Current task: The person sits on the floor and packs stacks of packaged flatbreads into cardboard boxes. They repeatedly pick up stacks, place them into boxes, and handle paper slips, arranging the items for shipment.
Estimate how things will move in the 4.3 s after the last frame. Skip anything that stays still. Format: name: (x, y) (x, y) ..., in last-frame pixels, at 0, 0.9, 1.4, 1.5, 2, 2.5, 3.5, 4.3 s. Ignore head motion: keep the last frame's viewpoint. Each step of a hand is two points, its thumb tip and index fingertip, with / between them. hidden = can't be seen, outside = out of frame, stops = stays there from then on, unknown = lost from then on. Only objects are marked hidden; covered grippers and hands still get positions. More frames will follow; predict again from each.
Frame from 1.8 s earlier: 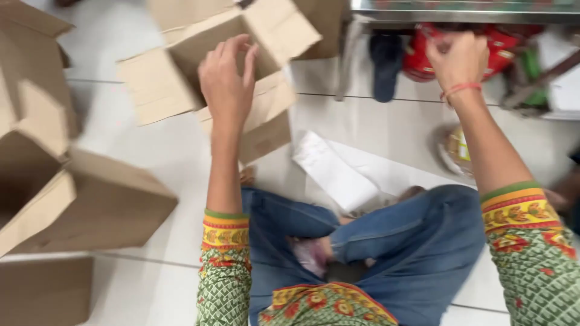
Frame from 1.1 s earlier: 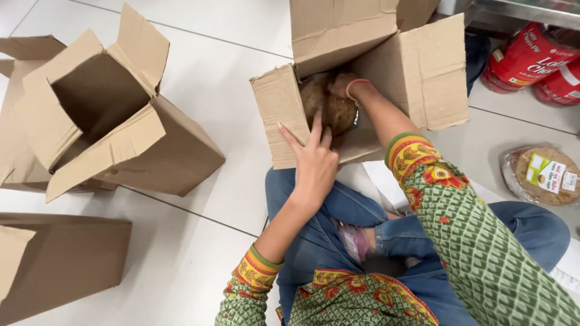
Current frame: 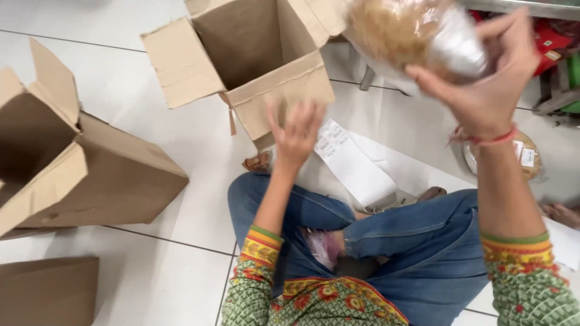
round wrapped flatbread pack: (417, 38) (400, 135) stops
long white label strip: (355, 168) (359, 179) (358, 178) (359, 178) (359, 178) (358, 178) (361, 179) (367, 162)
small white price sticker: hidden hidden hidden hidden hidden (348, 149) (346, 152) (390, 141)
left hand: (309, 116)/(312, 101) (338, 159)/(335, 156) (341, 161)/(336, 157) (340, 161)/(336, 157) (340, 161)/(336, 156) (340, 160)/(336, 156) (342, 164)/(334, 158) (382, 127)/(385, 134)
right hand: (410, 79)/(455, 49) (351, 159)/(348, 152) (350, 161)/(347, 155) (349, 162)/(347, 156) (349, 162)/(348, 156) (350, 160)/(350, 155) (350, 159)/(351, 155) (415, 145)/(408, 138)

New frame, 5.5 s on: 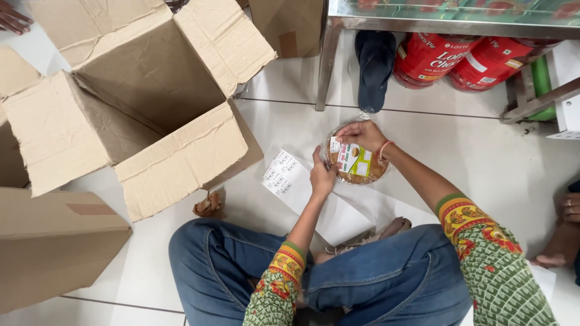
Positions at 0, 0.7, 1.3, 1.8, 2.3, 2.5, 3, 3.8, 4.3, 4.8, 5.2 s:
open tall cardboard box: (147, 104) (147, 104) (147, 104) (147, 104) (147, 104) (147, 104) (147, 104) (235, 158) (220, 159) (135, 151) (134, 132)
round wrapped flatbread pack: (357, 154) (358, 151) (363, 147) (365, 149) (377, 149) (427, 152) (465, 177) stops
round wrapped flatbread pack: hidden hidden hidden hidden hidden hidden hidden (224, 146) (225, 154) (153, 126) (354, 128)
small white price sticker: (336, 145) (336, 147) (379, 155) (381, 158) (394, 157) (443, 165) (452, 173) (479, 195) stops
left hand: (339, 163)/(316, 147) (341, 161)/(325, 146) (376, 170)/(368, 146) (381, 186)/(378, 170) (364, 165)/(339, 145) (359, 172)/(348, 155) (158, 116)/(143, 105) (259, 219)/(260, 223) (260, 218)/(261, 222) (236, 178)/(212, 173) (284, 185)/(281, 177)
right hand: (340, 141)/(337, 135) (342, 142)/(343, 138) (383, 152)/(385, 147) (383, 154)/(393, 144) (395, 152)/(401, 151) (448, 160)/(447, 160) (410, 83)/(415, 64) (226, 135)/(231, 112) (219, 161)/(218, 119) (197, 159)/(214, 110) (352, 145)/(376, 128)

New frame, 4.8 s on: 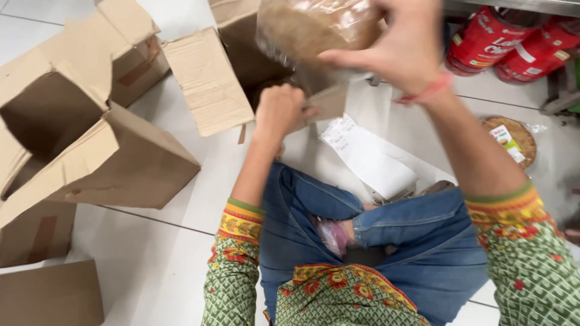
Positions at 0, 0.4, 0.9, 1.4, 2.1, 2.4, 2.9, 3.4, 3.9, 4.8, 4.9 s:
open tall cardboard box: (258, 68) (276, 36) stops
round wrapped flatbread pack: (317, 29) (444, 75) (419, 124) (419, 124) (419, 124) (419, 124) (419, 124) (419, 124) (419, 124) (406, 127) (405, 127)
long white label strip: (370, 161) (370, 161) (375, 162) (378, 169) (376, 174) (377, 175) (376, 168) (370, 168) stops
small white price sticker: hidden hidden hidden hidden hidden hidden (389, 131) (415, 136) (428, 129) (401, 103) (399, 103)
left hand: (322, 112)/(301, 107) (352, 133)/(353, 123) (346, 160)/(344, 155) (353, 160)/(353, 150) (352, 157)/(349, 153) (351, 158)/(351, 153) (350, 156)/(350, 152) (378, 121)/(380, 134) (407, 138)/(406, 131) (383, 116)/(382, 108) (383, 116)/(382, 108)
right hand: (329, 69)/(356, 29) (432, 95)/(462, 79) (378, 148)/(384, 131) (361, 155)/(356, 145) (358, 159)/(356, 150) (358, 160)/(355, 150) (378, 135)/(380, 131) (412, 136)/(411, 132) (431, 132)/(430, 125) (395, 112)/(397, 110) (395, 112)/(398, 110)

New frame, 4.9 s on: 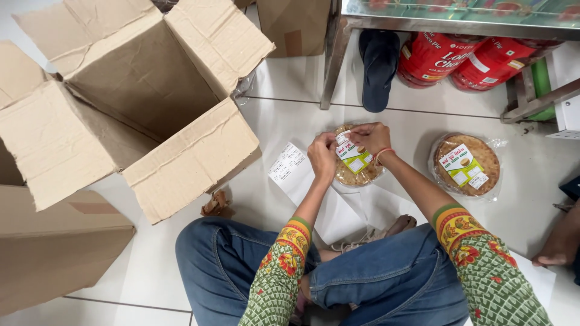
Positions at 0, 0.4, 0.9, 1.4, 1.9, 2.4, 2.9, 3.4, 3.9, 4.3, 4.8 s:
open tall cardboard box: (147, 104) (147, 104) (147, 104) (147, 104) (147, 104) (147, 104) (170, 102) (241, 173) (243, 189) (243, 174) (236, 121)
round wrapped flatbread pack: (356, 158) (356, 157) (358, 155) (451, 125) (472, 146) (465, 178) stops
round wrapped flatbread pack: hidden hidden hidden hidden hidden hidden (173, 144) (233, 137) (245, 149) (244, 143) (203, 104)
small white price sticker: (343, 138) (341, 137) (345, 136) (435, 101) (442, 119) (459, 158) stops
left hand: (334, 143)/(332, 135) (335, 144)/(323, 134) (337, 145)/(318, 142) (422, 124)/(417, 124) (409, 137)/(409, 122) (245, 179)/(238, 177) (144, 104)/(118, 69) (164, 153)/(171, 127) (201, 150)/(192, 145) (198, 132)/(191, 130) (154, 77)/(157, 81)
right hand: (348, 135)/(351, 132) (346, 135)/(349, 131) (360, 134)/(378, 129) (463, 114)/(478, 103) (456, 116)/(458, 103) (296, 102)/(296, 100) (204, 153)/(209, 125) (259, 136)/(264, 121) (215, 128)/(221, 113) (222, 126)/(227, 110) (236, 119)/(247, 80)

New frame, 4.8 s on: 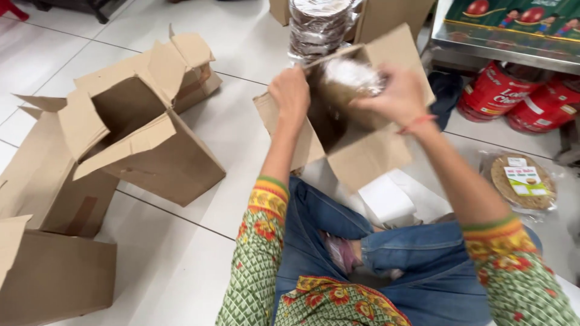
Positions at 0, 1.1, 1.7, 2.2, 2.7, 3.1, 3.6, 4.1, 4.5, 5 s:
open tall cardboard box: (349, 113) (322, 90) stops
round wrapped flatbread pack: (349, 88) (442, 163) (437, 168) stops
long white label strip: (388, 197) (388, 197) (391, 214) (391, 215) (390, 211) (390, 196) (384, 198) stops
small white price sticker: hidden hidden hidden hidden (388, 172) (407, 164) (412, 173) (432, 173) (424, 179) (423, 180)
left hand: (301, 70)/(301, 74) (365, 181)/(343, 174) (370, 186)/(367, 183) (370, 187)/(371, 188) (376, 184)/(374, 189) (381, 179)/(361, 156) (412, 170)/(412, 169) (432, 170)/(429, 169) (420, 173)/(419, 171) (422, 174)/(420, 171)
right hand: (359, 107)/(374, 83) (423, 168)/(428, 156) (378, 181)/(375, 174) (375, 189)/(374, 179) (389, 174)/(391, 171) (421, 165)/(416, 165) (433, 172)/(429, 171) (440, 172)/(439, 168) (428, 179)/(430, 177) (429, 183)/(432, 180)

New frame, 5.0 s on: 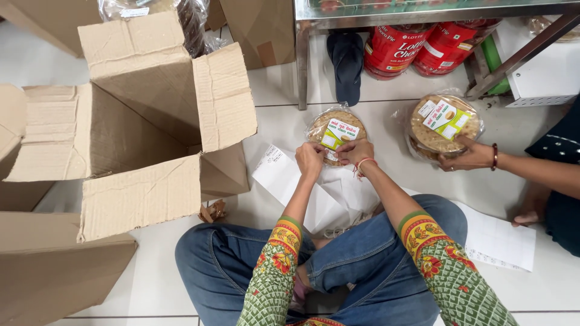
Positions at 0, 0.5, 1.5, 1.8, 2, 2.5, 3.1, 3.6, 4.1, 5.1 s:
open tall cardboard box: (145, 127) (145, 127) (145, 127) (145, 127) (145, 127) (174, 177) outside outside outside outside
round wrapped flatbread pack: (336, 136) (339, 139) (404, 152) stops
small white price sticker: (331, 155) (333, 158) (376, 161) (391, 162) (391, 162) (391, 162) (391, 162) hidden hidden hidden
left hand: (327, 151)/(324, 148) (324, 153)/(307, 145) (379, 146)/(374, 136) (265, 119)/(271, 106) (145, 131)/(126, 117) (121, 206)/(110, 190) outside outside outside (112, 71)/(126, 74)
right hand: (336, 156)/(338, 151) (339, 158)/(356, 150) (429, 115)/(433, 106) (351, 83)/(347, 79) (208, 147)/(188, 134) (228, 212)/(234, 214) outside outside (13, 246)/outside (215, 37)/(218, 47)

